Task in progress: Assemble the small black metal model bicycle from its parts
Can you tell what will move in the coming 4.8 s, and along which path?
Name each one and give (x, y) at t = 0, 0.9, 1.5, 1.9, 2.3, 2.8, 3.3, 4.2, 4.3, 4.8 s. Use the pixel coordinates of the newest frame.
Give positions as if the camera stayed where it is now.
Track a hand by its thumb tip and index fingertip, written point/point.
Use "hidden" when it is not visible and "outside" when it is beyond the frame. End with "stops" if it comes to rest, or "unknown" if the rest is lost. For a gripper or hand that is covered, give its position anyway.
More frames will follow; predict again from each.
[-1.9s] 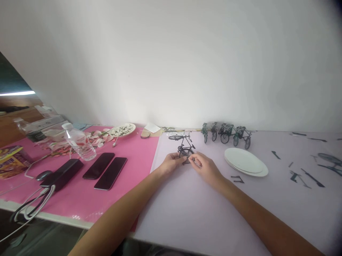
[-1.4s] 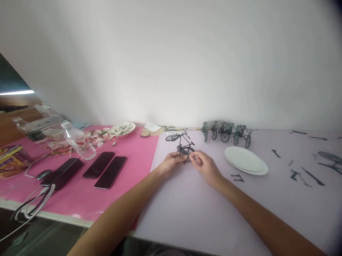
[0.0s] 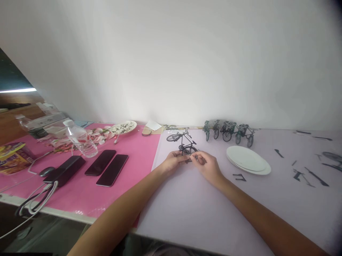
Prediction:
right hand: (193, 157)/(192, 158) (192, 157)/(193, 158) (192, 157)/(193, 158) (193, 157)/(192, 158) (192, 157)/(193, 158) (193, 156)/(192, 159) (193, 157)/(193, 159) (204, 153)/(205, 156) (204, 152)/(204, 154) (198, 153)/(194, 151)

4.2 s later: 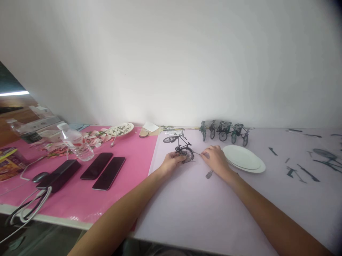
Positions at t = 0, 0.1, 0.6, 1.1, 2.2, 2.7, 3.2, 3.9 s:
right hand: (201, 153)/(202, 156) (200, 152)/(200, 154) (195, 153)/(191, 152) (194, 155)/(190, 155) (193, 157)/(188, 156) (192, 157)/(188, 156) (191, 157)/(189, 158) (190, 157)/(193, 163)

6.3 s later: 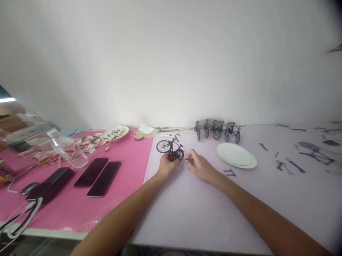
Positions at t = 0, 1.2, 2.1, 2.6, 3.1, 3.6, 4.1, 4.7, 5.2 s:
right hand: (187, 161)/(188, 160) (186, 161)/(187, 160) (185, 158)/(190, 164) (186, 160)/(187, 160) (185, 159)/(187, 161) (186, 160)/(186, 159) (186, 161)/(185, 159) (190, 152)/(192, 158) (191, 152)/(191, 157)

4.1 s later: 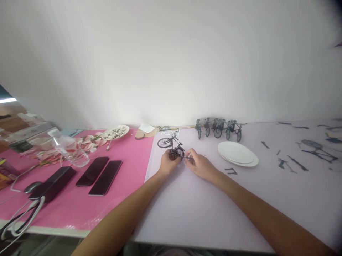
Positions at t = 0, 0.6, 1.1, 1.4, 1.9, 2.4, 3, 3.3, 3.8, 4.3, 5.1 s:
black metal model bicycle: (173, 146) (172, 146) (174, 147) (175, 146) (176, 145) (179, 142) (175, 146) (174, 146) (170, 145) stops
small dark-handled screwdriver: (189, 158) (193, 152) (192, 157) (192, 158) (191, 161) (191, 161) (191, 161) (191, 161) (191, 161) (192, 159) (193, 156)
left hand: (182, 158)/(177, 154) (183, 158)/(178, 153) (184, 158)/(180, 153) (185, 159)/(181, 153) (184, 158)/(175, 148) (183, 159)/(180, 151) (185, 155)/(185, 156) (186, 155)/(183, 152) (182, 152)/(179, 150) (182, 152)/(178, 150) (178, 151)/(173, 148)
right hand: (186, 160)/(186, 157) (190, 151)/(193, 156) (192, 151)/(192, 156) (188, 153)/(186, 152) (189, 150)/(187, 149) (191, 149)/(191, 146) (187, 158)/(184, 157) (185, 162)/(181, 154) (185, 161)/(184, 152) (191, 159)/(191, 157) (189, 156)/(190, 158)

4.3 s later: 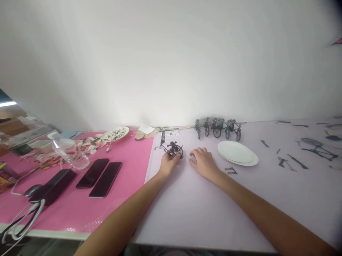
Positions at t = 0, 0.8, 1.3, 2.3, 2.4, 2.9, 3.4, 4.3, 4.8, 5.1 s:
left hand: (182, 153)/(178, 151) (178, 152)/(173, 149) (173, 152)/(171, 151) (173, 154)/(171, 152) (173, 154)/(171, 152) (174, 153)/(171, 152) (173, 153)/(171, 152) (182, 156)/(177, 153) (186, 156)/(178, 152) (187, 159)/(179, 152)
right hand: (191, 159)/(191, 157) (190, 156)/(190, 158) (184, 160)/(185, 163) (183, 161)/(185, 165) (183, 161)/(185, 165) (183, 160)/(185, 163) (184, 160)/(185, 164) (185, 153)/(186, 157) stops

